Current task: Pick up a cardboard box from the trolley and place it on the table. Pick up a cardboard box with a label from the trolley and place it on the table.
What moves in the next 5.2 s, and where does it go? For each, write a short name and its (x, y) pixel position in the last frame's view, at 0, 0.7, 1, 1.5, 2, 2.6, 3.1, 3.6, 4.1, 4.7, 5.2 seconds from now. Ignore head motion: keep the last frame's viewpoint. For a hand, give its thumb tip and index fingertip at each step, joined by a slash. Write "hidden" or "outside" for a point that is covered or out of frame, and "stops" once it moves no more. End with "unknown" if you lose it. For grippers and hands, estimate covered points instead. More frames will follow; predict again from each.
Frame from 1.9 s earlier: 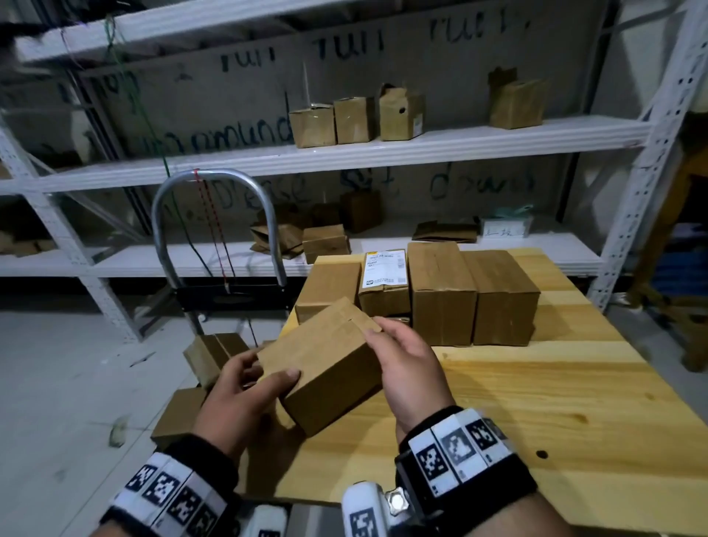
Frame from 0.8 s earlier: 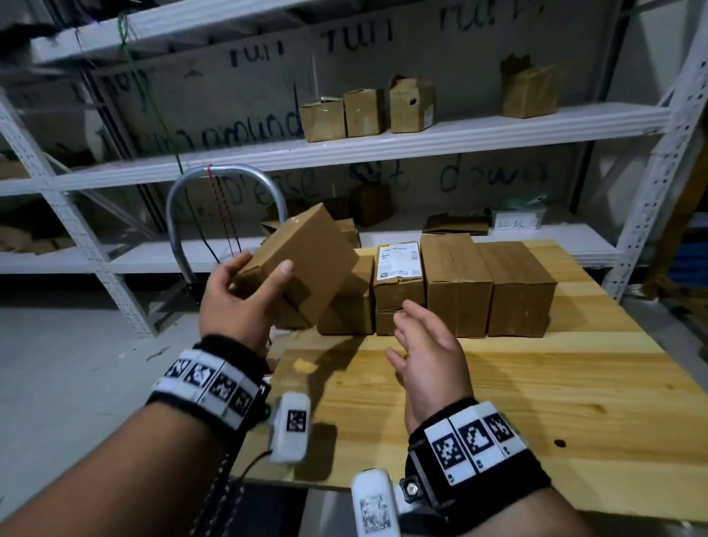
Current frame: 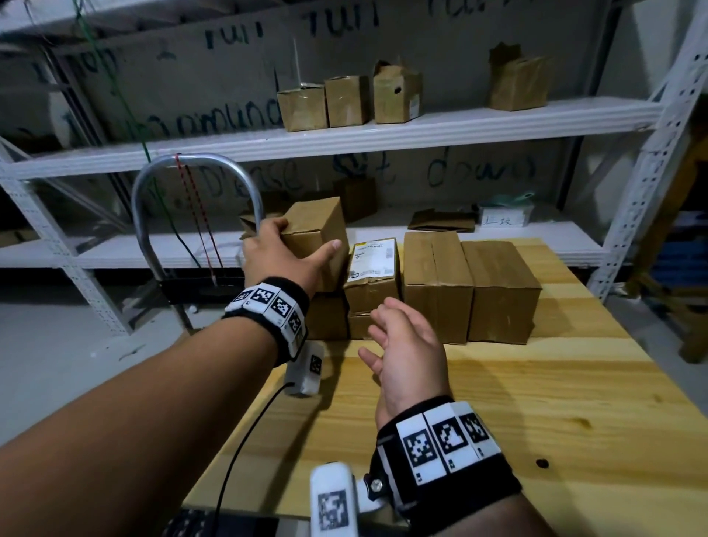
small cardboard box with shipping label: hidden hidden (230, 433) (230, 433) (230, 433) (230, 433) (230, 433) (232, 434) (211, 444) (76, 448) (229, 374)
left hand: (339, 238)/(286, 222) (277, 253)/(244, 250) (187, 302)/(177, 314) outside/(44, 464) (7, 469)/(49, 486) (126, 420)/(145, 440) (175, 409)/(201, 444) (194, 413)/(216, 440) (185, 447)/(186, 459) outside/(6, 479) (151, 399)/(157, 409)
right hand: (382, 308)/(384, 294) (361, 313)/(357, 306) (306, 329)/(298, 326) (160, 395)/(154, 398) (107, 444)/(93, 450) (227, 425)/(221, 432) (256, 404)/(260, 428) (247, 403)/(249, 422) (217, 418)/(204, 443) (30, 481)/(27, 475) (220, 390)/(191, 412)

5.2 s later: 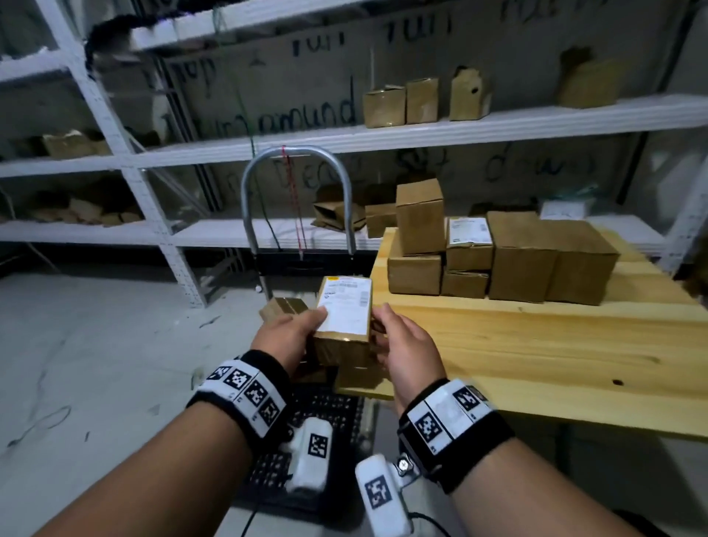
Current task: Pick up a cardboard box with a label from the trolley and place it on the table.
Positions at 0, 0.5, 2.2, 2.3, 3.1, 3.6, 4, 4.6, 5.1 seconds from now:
small cardboard box with shipping label: (343, 319) (401, 311) (410, 305) stops
cardboard box with white and yellow label: (300, 356) (300, 356) (300, 356) (300, 356) (300, 356) (300, 356) (300, 356) (289, 397) (291, 395)
cardboard box with torn label: (259, 366) (259, 366) (259, 366) (259, 366) (259, 366) (259, 366) (259, 366) (237, 413) (233, 410)
left hand: (328, 311)/(323, 323) (394, 301)/(390, 311) (222, 387)/(234, 413) (221, 385)/(235, 421) (255, 425)/(257, 464) (246, 455)/(241, 510) unknown
right hand: (380, 306)/(362, 319) (440, 268)/(420, 301) (312, 379)/(308, 398) (323, 385)/(320, 408) unknown

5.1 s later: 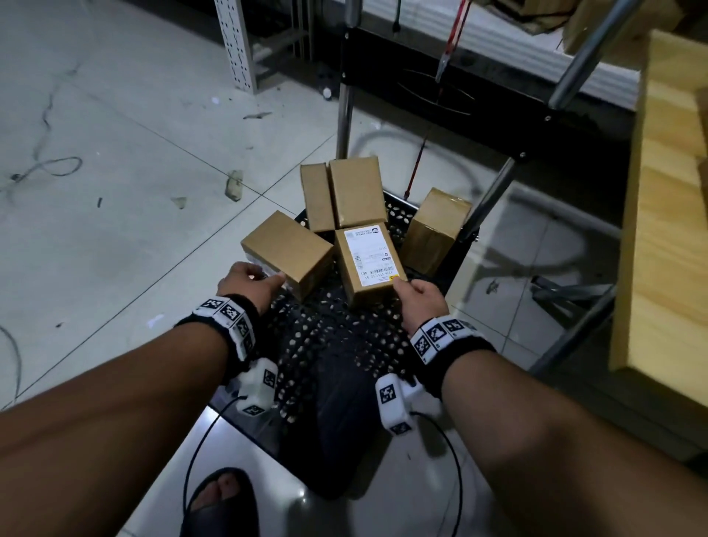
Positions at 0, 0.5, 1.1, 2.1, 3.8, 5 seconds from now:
cardboard box with white and yellow label: (370, 262) (375, 254) (380, 291) hidden outside outside
left hand: (284, 271)/(265, 275) (353, 248)/(370, 275) (344, 228)/(323, 253) unknown
right hand: (393, 277)/(400, 286) (395, 260)/(391, 277) (385, 271)/(380, 273) unknown

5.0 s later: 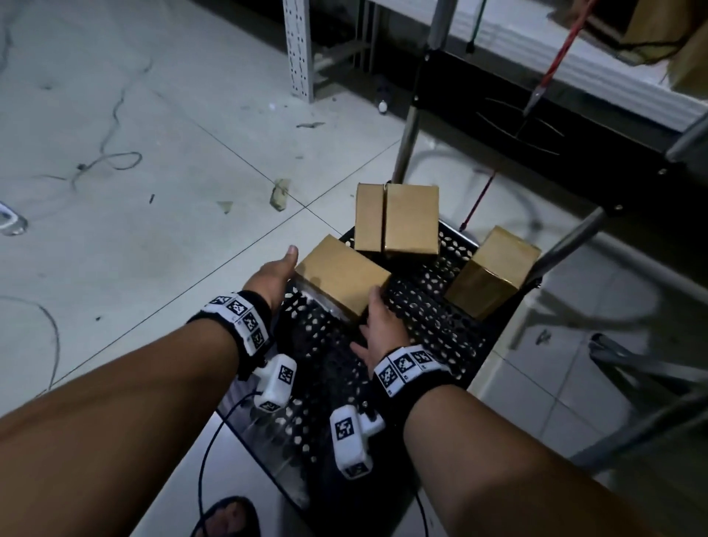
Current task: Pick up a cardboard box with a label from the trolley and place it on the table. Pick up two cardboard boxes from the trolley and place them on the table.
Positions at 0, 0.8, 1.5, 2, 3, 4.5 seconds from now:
cardboard box with torn label: (341, 279) (363, 268) hidden hidden hidden hidden
right hand: (367, 277)/(362, 303) (656, 258)/(515, 231) unknown

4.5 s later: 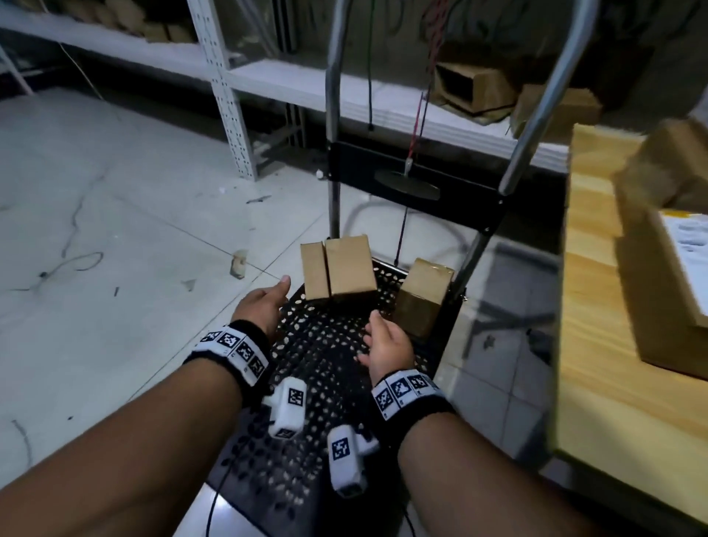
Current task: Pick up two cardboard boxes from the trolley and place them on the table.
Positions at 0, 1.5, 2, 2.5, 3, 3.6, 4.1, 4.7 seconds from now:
narrow taped cardboard box: (315, 271) (289, 298) (253, 236) hidden outside hidden outside outside
wide taped cardboard box: (351, 269) (326, 293) (327, 250) hidden hidden hidden hidden hidden
left hand: (284, 269)/(284, 297) (265, 289)/(276, 308) (234, 230)/(235, 246) unknown
right hand: (370, 311)/(360, 323) (336, 282)/(354, 294) (355, 249)/(373, 258) unknown

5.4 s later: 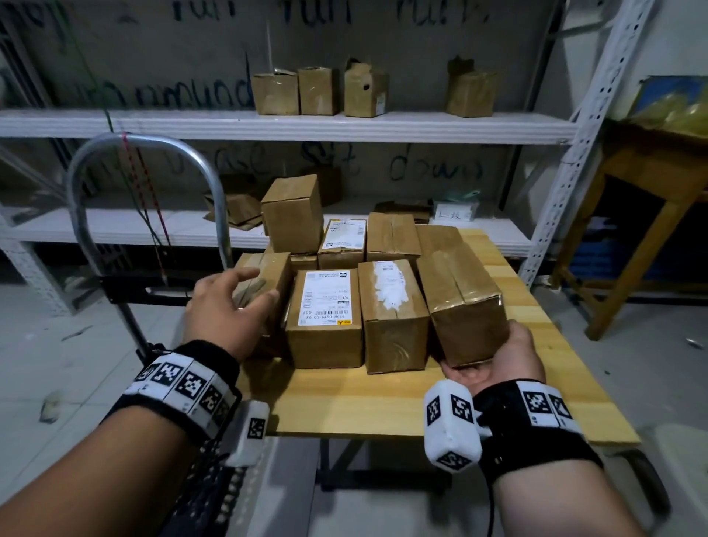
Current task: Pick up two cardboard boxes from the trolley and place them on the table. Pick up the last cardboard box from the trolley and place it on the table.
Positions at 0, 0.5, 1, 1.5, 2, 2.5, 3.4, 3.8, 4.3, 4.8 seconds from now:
narrow taped cardboard box: (262, 290) (260, 292) (248, 295) stops
wide taped cardboard box: (462, 302) (457, 314) stops
small plain cardboard box: (217, 371) (217, 371) (217, 371) (217, 371) (217, 371) (217, 371) (97, 392) (19, 405) (278, 337) (600, 286)
left hand: (271, 290)/(256, 268) (257, 284)/(239, 266) (198, 279)/(190, 276) outside/(9, 372) (55, 378)/(70, 402) (165, 339)/(179, 363) (35, 359)/(54, 379) outside (175, 280)/(225, 274) (364, 226)/(367, 247)
right hand: (500, 318)/(472, 331) (510, 318)/(494, 337) (475, 285)/(482, 269) (137, 362)/(134, 360) (180, 402)/(174, 409) (232, 360)/(235, 368) (100, 384)/(109, 391) (9, 411)/(44, 363) (253, 383)/(329, 255) (656, 268)/(649, 249)

